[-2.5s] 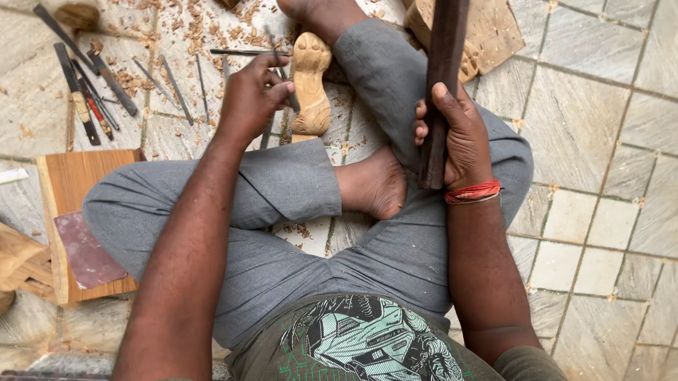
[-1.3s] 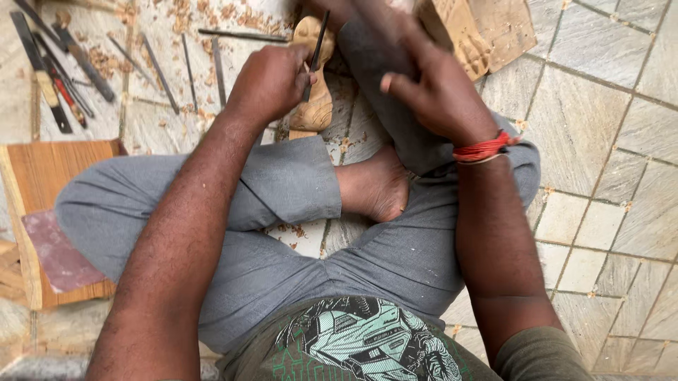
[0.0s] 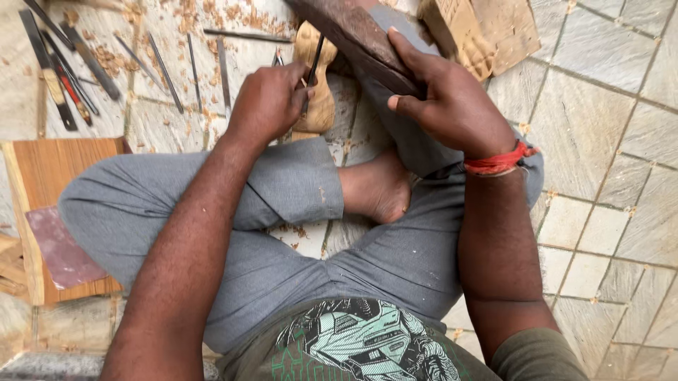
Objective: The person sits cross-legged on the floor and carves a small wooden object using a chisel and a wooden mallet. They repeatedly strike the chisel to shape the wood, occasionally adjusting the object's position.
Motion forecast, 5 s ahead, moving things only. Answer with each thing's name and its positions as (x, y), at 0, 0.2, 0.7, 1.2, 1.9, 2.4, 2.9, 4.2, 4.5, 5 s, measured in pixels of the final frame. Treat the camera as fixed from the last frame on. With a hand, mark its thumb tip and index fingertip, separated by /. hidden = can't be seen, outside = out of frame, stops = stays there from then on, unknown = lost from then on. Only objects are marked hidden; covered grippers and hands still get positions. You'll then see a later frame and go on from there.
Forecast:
dark wooden mallet stick: (366, 44) (386, 46) (455, 59) (454, 46) (447, 54) (418, 51) (367, 41) (382, 42) (389, 44) (390, 56)
narrow dark metal chisel: (316, 59) (314, 56) (196, 74) (202, 89) stops
wide flat steel chisel: (265, 129) (265, 129) (265, 129) (277, 119) (286, 62) (302, 61) (294, 66) (297, 62) (298, 64) (284, 80)
left hand: (310, 85)/(304, 69) (310, 92)/(304, 79) (211, 116)/(208, 109) (280, 144)/(259, 129) (302, 69)/(301, 52) (317, 80)/(312, 65) (311, 80)/(312, 69) (309, 85)/(304, 73) (309, 88)/(303, 77) (297, 103)/(290, 92)
right hand: (396, 101)/(402, 30) (391, 108)/(398, 30) (441, 66)/(447, 35) (442, 66)/(445, 37) (436, 64)/(444, 32) (399, 79)/(427, 8) (384, 86)/(389, 12) (388, 92)/(401, 12) (393, 92)/(404, 11) (408, 122)/(426, 48)

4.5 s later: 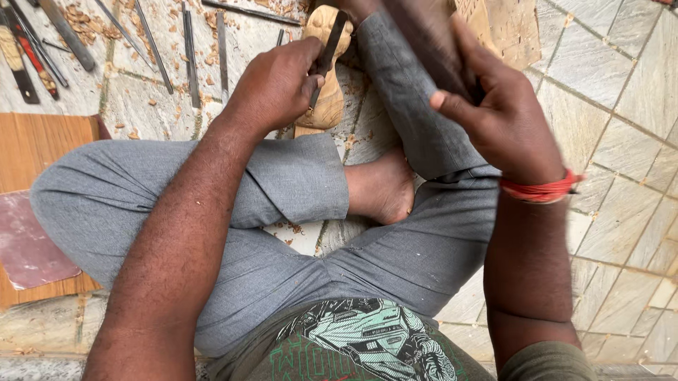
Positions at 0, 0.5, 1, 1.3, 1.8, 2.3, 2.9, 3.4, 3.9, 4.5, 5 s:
dark wooden mallet stick: (429, 44) (422, 56) (495, 76) (489, 72) (491, 62) (496, 59) (500, 54) (498, 52) (497, 52) (476, 48) (296, 45)
small carved wooden paw leg: (331, 85) (331, 85) (331, 85) (331, 85) (342, 76) (298, 106) stops
wide flat steel chisel: (328, 55) (310, 72) (244, 74) (243, 60) (350, 87) (177, 34) (178, 25) (206, 80) stops
thin chisel with taped grip: (280, 38) (280, 38) (280, 38) (280, 38) (280, 38) (280, 38) (280, 38) (280, 38) (280, 38) (228, 91) (241, 89)
left hand: (322, 78)/(316, 65) (308, 93)/(300, 81) (261, 78)/(250, 68) (259, 74)/(258, 68) (346, 122)/(324, 94) (202, 36)/(218, 57) (199, 47)/(185, 45) (211, 49)/(199, 39) (264, 86)/(253, 81) (271, 84)/(261, 81) (278, 84)/(265, 84)
right hand: (426, 97)/(450, 11) (433, 128)/(461, 52) (477, 95)/(480, 79) (472, 98)/(481, 66) (470, 94)/(478, 66) (476, 98)/(479, 74) (481, 92)/(485, 68) (481, 96)/(488, 63) (477, 96)/(488, 60) (450, 98)/(494, 52) (347, 102)/(349, 14)

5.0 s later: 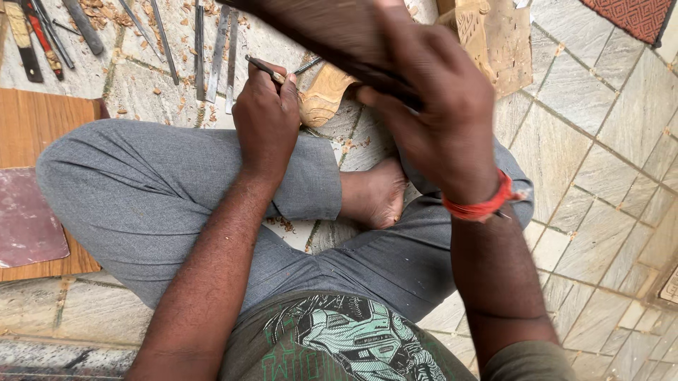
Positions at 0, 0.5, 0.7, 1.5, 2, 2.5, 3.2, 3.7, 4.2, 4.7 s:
dark wooden mallet stick: (334, 37) (248, 48) (257, 46) (315, 28) (309, 30) (305, 36) (320, 31) (301, 37) (321, 33) (340, 25)
thin chisel with taped grip: (273, 74) (272, 71) (272, 70) (271, 65) (277, 66) (280, 70) (282, 64) (289, 68) (280, 59) (285, 59)
left hand: (290, 76)/(276, 75) (286, 82)/(278, 81) (288, 82)/(277, 78) (288, 71)/(273, 67) (295, 74)/(279, 64) (297, 72)/(278, 66) (300, 73)/(279, 66) (303, 74)/(281, 65) stops
right hand: (371, 102)/(398, 14) (325, 82)/(293, 40) (328, 83)/(295, 29) (351, 89)/(350, 9) (346, 90)/(334, 11) (350, 78)/(335, 10) (351, 63)/(344, 23) (338, 70)/(334, 20) (337, 62)/(341, 23) (337, 47)/(337, 18)

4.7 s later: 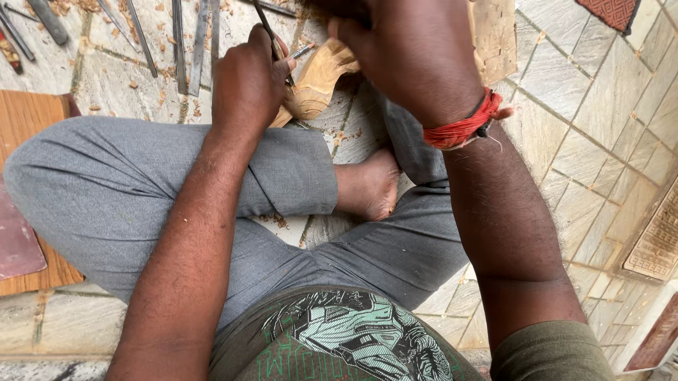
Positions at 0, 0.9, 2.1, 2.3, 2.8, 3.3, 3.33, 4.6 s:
dark wooden mallet stick: (339, 6) (396, 21) (383, 60) (438, 69) (520, 92) (512, 97) (515, 98) (433, 77)
thin chisel with taped grip: (275, 44) (294, 46) (312, 58) (282, 31) (258, 61) (336, 73) (338, 70) (369, 69)
left hand: (295, 59)/(272, 52) (303, 68)/(288, 50) (312, 80)/(303, 63) (294, 57)/(286, 43) (258, 66)/(247, 54) (313, 71)/(310, 64) (318, 69)/(314, 61) (339, 85)/(343, 75)
right hand: (336, 30)/outside (376, 48)/(395, 26) (389, 123)/(420, 60) (423, 124)/(456, 72) (511, 113)/(492, 118) (513, 119)/(480, 122) (514, 121)/(480, 124) (410, 134)/(455, 92)

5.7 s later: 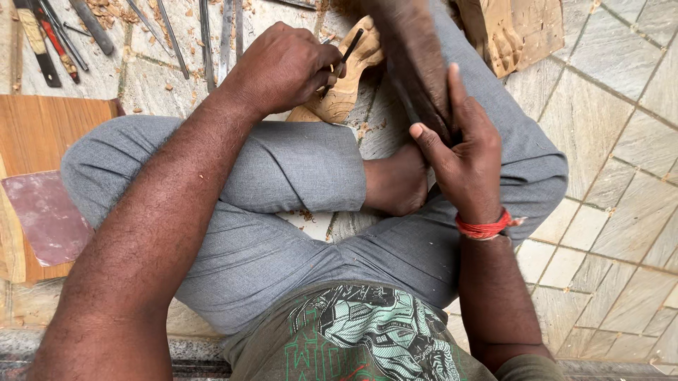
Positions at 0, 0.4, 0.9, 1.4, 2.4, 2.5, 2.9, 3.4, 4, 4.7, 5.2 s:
dark wooden mallet stick: (418, 64) (401, 61) (504, 87) (504, 72) (502, 70) (498, 70) (496, 70) (499, 59) (502, 59) (477, 80) (445, 91)
narrow dark metal chisel: (207, 44) (207, 44) (207, 44) (207, 44) (207, 44) (207, 44) (207, 44) (207, 44) (216, 15) (290, 83) (308, 89)
wide flat steel chisel: (226, 42) (226, 42) (226, 42) (226, 42) outside (316, 13) (358, 27) outside (295, 8) stops
thin chisel with taped grip: (342, 60) (334, 66) (327, 54) (184, 1) (163, 57) stops
left hand: (333, 75)/(335, 65) (324, 81)/(323, 73) (318, 63)/(312, 52) (191, 45)/(177, 39) (275, 31)/(266, 7) (315, 32)/(314, 12) (344, 51)/(346, 39) (181, 40)/(176, 31) (208, 44)/(191, 36) (303, 76)/(296, 66) (309, 86)/(300, 77)
right hand: (408, 129)/(453, 66) (414, 139)/(452, 75) (488, 111)/(487, 93) (476, 119)/(484, 90) (471, 116)/(488, 78) (471, 115)/(487, 77) (468, 113)/(491, 71) (469, 111)/(487, 72) (466, 112)/(490, 68) (453, 120)/(484, 73) (423, 137)/(462, 88)

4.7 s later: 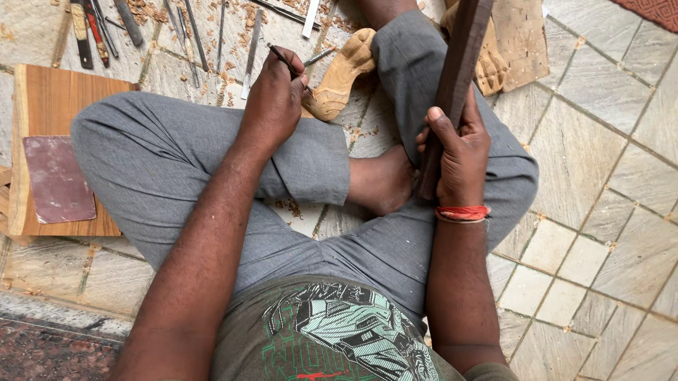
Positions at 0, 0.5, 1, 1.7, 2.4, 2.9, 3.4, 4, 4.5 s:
dark wooden mallet stick: (453, 79) (426, 88) (323, 91) (350, 98) (346, 89) (382, 98) (418, 97) (433, 85) (403, 74)
narrow dark metal chisel: (288, 67) (300, 88) (290, 95) (276, 104) (284, 102) (285, 100) (302, 75) (338, 45) (327, 45)
left hand: (305, 75)/(299, 66) (311, 86)/(304, 78) (306, 93)/(301, 68) (301, 93)/(297, 85) (299, 87)/(296, 80) (306, 89)/(300, 81) (320, 67)/(316, 51) (341, 75)/(343, 64) (337, 71)/(343, 57)
right hand: (432, 112)/(461, 76) (406, 128)/(442, 89) (344, 149)/(367, 109) (349, 156)/(385, 116) (355, 153)/(384, 109) (371, 151)/(414, 107) (393, 144)/(441, 102) (408, 117)/(456, 83) (394, 107)/(434, 57)

